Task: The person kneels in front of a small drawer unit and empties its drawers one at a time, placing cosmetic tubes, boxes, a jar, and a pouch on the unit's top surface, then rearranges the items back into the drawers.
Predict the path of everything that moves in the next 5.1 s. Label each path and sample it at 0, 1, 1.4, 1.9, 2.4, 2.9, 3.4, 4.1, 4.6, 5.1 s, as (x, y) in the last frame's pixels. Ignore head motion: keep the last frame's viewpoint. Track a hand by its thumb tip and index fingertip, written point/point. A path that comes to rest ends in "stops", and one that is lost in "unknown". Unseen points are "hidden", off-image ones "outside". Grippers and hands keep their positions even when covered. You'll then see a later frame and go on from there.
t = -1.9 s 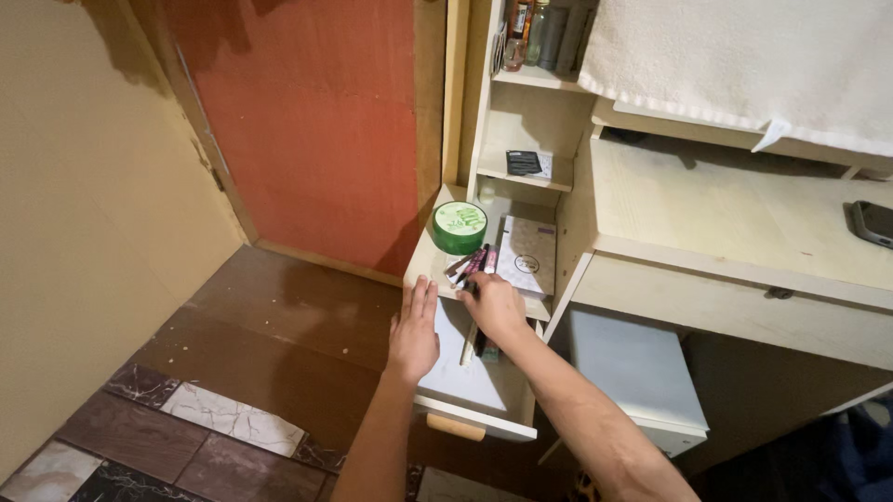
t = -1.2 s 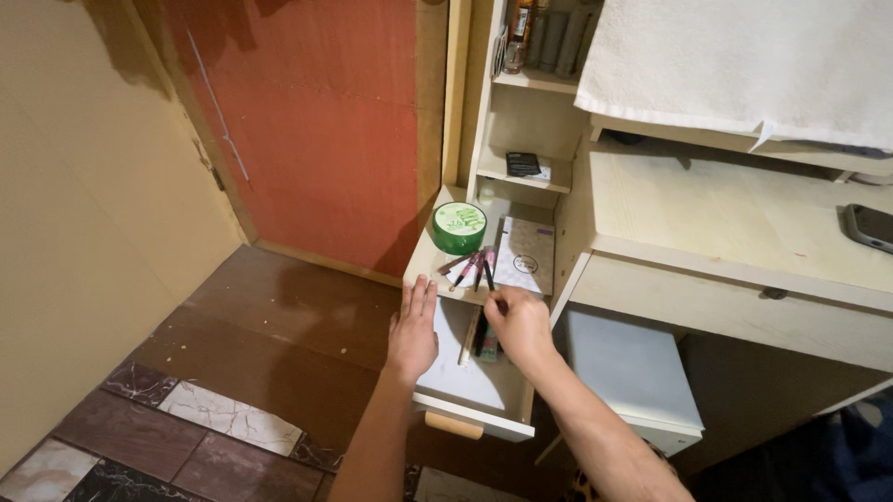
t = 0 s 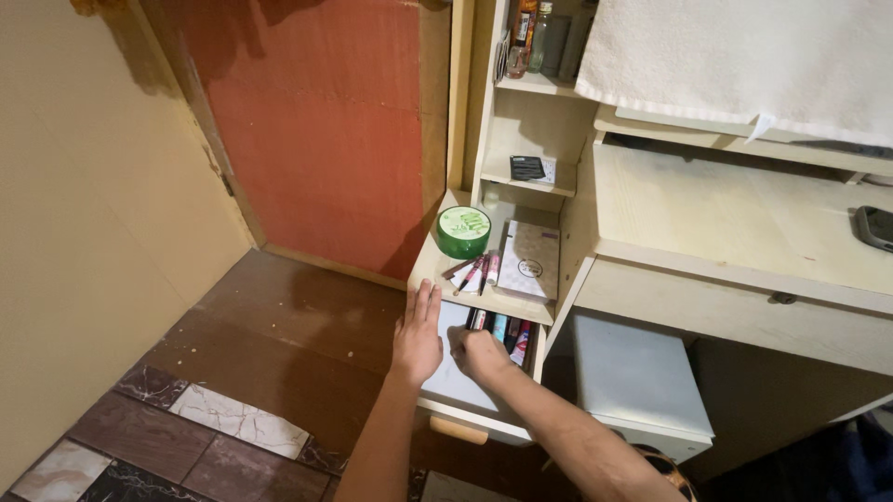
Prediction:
pink makeup pencil: (470, 275) (470, 268) (457, 272) (451, 321) (461, 313) (470, 314) hidden hidden hidden hidden
dark brown makeup pencil: (484, 275) (484, 275) (484, 275) (484, 275) (484, 275) (484, 275) (484, 275) (483, 266) (476, 270) (467, 319)
left hand: (433, 337)/(436, 287) (451, 282)/(452, 283) (448, 287)/(445, 287) (429, 336)/(429, 338) (448, 325)/(449, 326) (467, 329)/(468, 332) (489, 299)/(485, 300) (481, 283)/(481, 285) (464, 287)/(468, 287) (458, 331)/(459, 334)
right hand: (456, 347)/(455, 348) (492, 377)/(509, 339) stops

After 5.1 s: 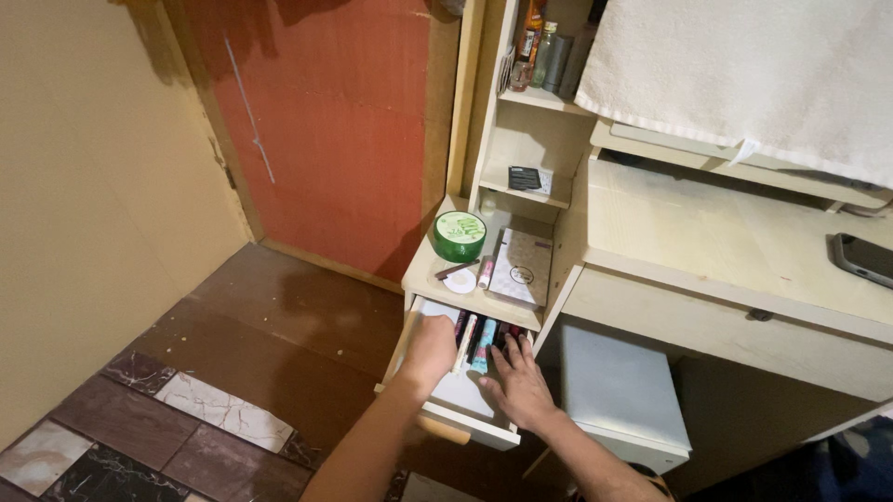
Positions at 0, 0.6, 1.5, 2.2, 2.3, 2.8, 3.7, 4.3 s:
reddish-brown makeup pencil: (456, 269) (456, 269) (453, 270) (464, 275) (467, 276) (476, 280) (441, 315) hidden
left hand: (448, 335)/(449, 338) (453, 332)/(455, 337) (474, 280)/(473, 279) (461, 272)/(458, 272) (461, 275)/(458, 273) (466, 299)/(466, 289) (438, 321)/(443, 321) (458, 325)/(456, 327)

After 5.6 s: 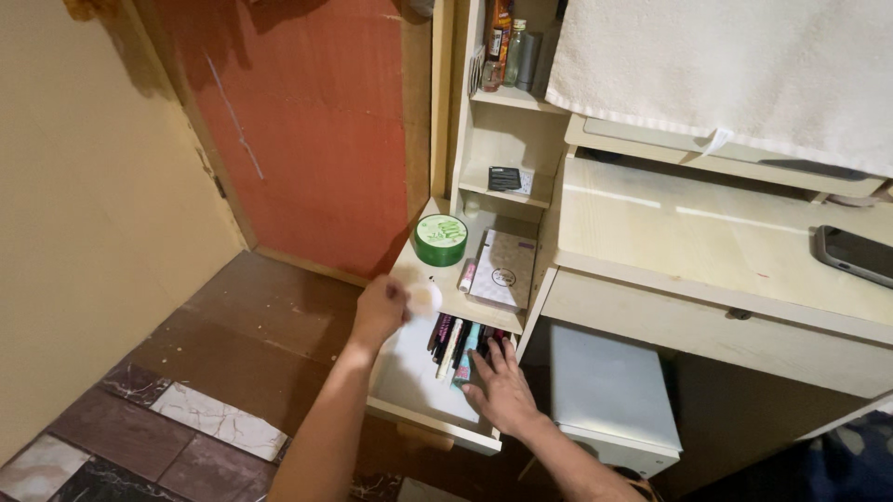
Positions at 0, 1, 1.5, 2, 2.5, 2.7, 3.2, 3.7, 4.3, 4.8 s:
pink cosmetic tube: (467, 275) (467, 275) (467, 275) (467, 275) (467, 275) (467, 275) (468, 270) (466, 266) (442, 292) (452, 344)
white round compact: (423, 297) (439, 330) (435, 322) (435, 320) hidden hidden hidden hidden (429, 320) (429, 320)
left hand: (403, 292)/(402, 295) (435, 327)/(435, 315) (437, 325)/(429, 293) (436, 324)/(433, 311) (442, 325)/(438, 322) (454, 310)/(450, 314) (462, 287)/(468, 276) (459, 273)/(458, 275) (435, 301)/(434, 295) (441, 355)/(434, 349)

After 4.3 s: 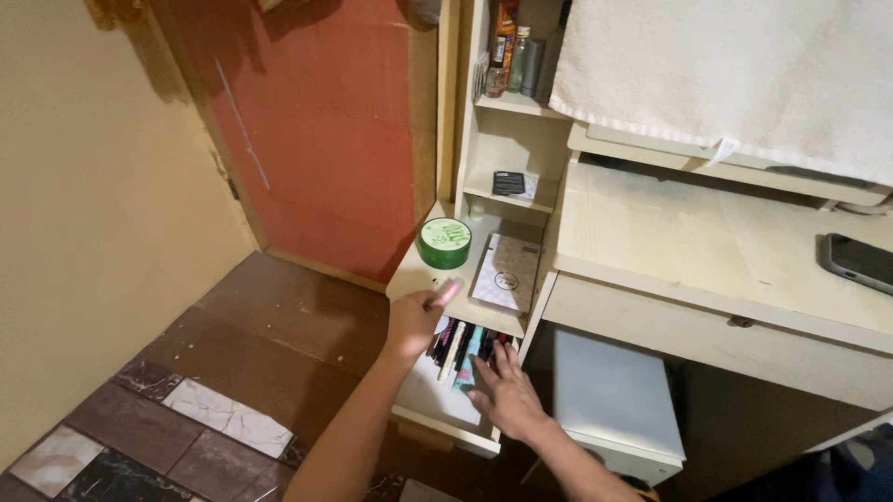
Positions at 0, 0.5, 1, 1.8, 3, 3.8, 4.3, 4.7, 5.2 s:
flat white patterned box: (507, 272) (507, 272) (507, 272) (507, 272) (472, 277) (451, 355) (444, 378) (445, 350) (439, 348)
pink cosmetic tube: (445, 294) (456, 346) (464, 333) stops
left hand: (440, 304)/(439, 297) (446, 358)/(440, 352) (462, 330)/(457, 324) (460, 308)/(455, 306) (441, 294)/(437, 279) (419, 364)/(408, 341) (428, 344)/(404, 311) (437, 357)/(414, 324) (436, 362)/(414, 326)
right hand: (471, 396)/(478, 357) (476, 399)/(495, 357) (474, 400)/(492, 357) (471, 404)/(488, 361) (480, 391)/(490, 355) (471, 367)/(471, 368) (473, 383)/(468, 390) (468, 357)/(465, 363) (457, 355)/(455, 357)

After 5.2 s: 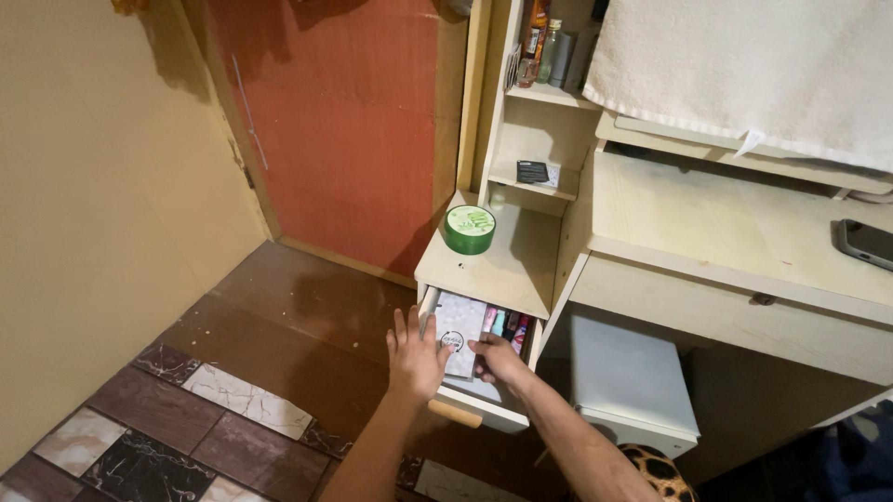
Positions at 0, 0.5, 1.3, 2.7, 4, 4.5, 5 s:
green round gel jar: (470, 229) (470, 229) (470, 229) (481, 247) (487, 363) (486, 369) (484, 374)
flat white patterned box: (456, 333) (454, 334) (481, 333) stops
left hand: (452, 348)/(430, 313) (451, 351)/(427, 316) (481, 280)/(446, 231) (492, 274)/(459, 221) (495, 392)/(474, 327) (486, 404)/(485, 337) (487, 391)/(485, 334)
right hand: (471, 342)/(468, 344) (462, 352)/(473, 344) (516, 359)/(514, 342) stops

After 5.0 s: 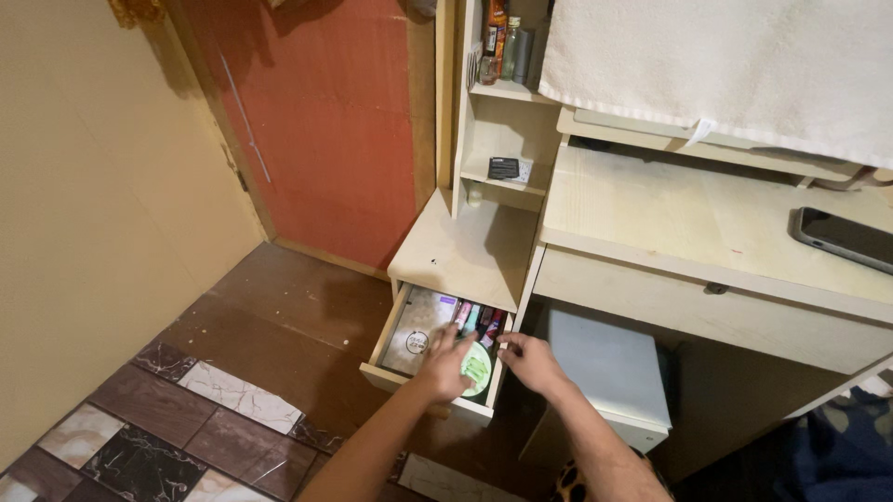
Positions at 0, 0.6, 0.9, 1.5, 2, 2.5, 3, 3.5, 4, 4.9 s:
cream drawer with wooden handle: (438, 361) (438, 361) (438, 360) (451, 338) (452, 329) stops
cream drawer with wooden handle: hidden hidden hidden (450, 357) (450, 357) (450, 357) (449, 353) (447, 367) (440, 382) (434, 409)
left hand: (474, 386)/(472, 330) (412, 395)/(421, 344) (415, 393)/(412, 381) (438, 336)/(432, 297) (444, 312)/(445, 280) (445, 296)/(403, 270) (432, 328)/(442, 334) (425, 339)/(424, 353) (422, 368)/(407, 385) (401, 410)/(391, 429)
right hand: (500, 353)/(501, 340) (486, 359)/(485, 349) (473, 422)/(474, 396) (497, 351)/(514, 336) (504, 329)/(528, 307) (507, 332)/(530, 308) (509, 339)/(532, 312) (509, 338)/(528, 310) stops

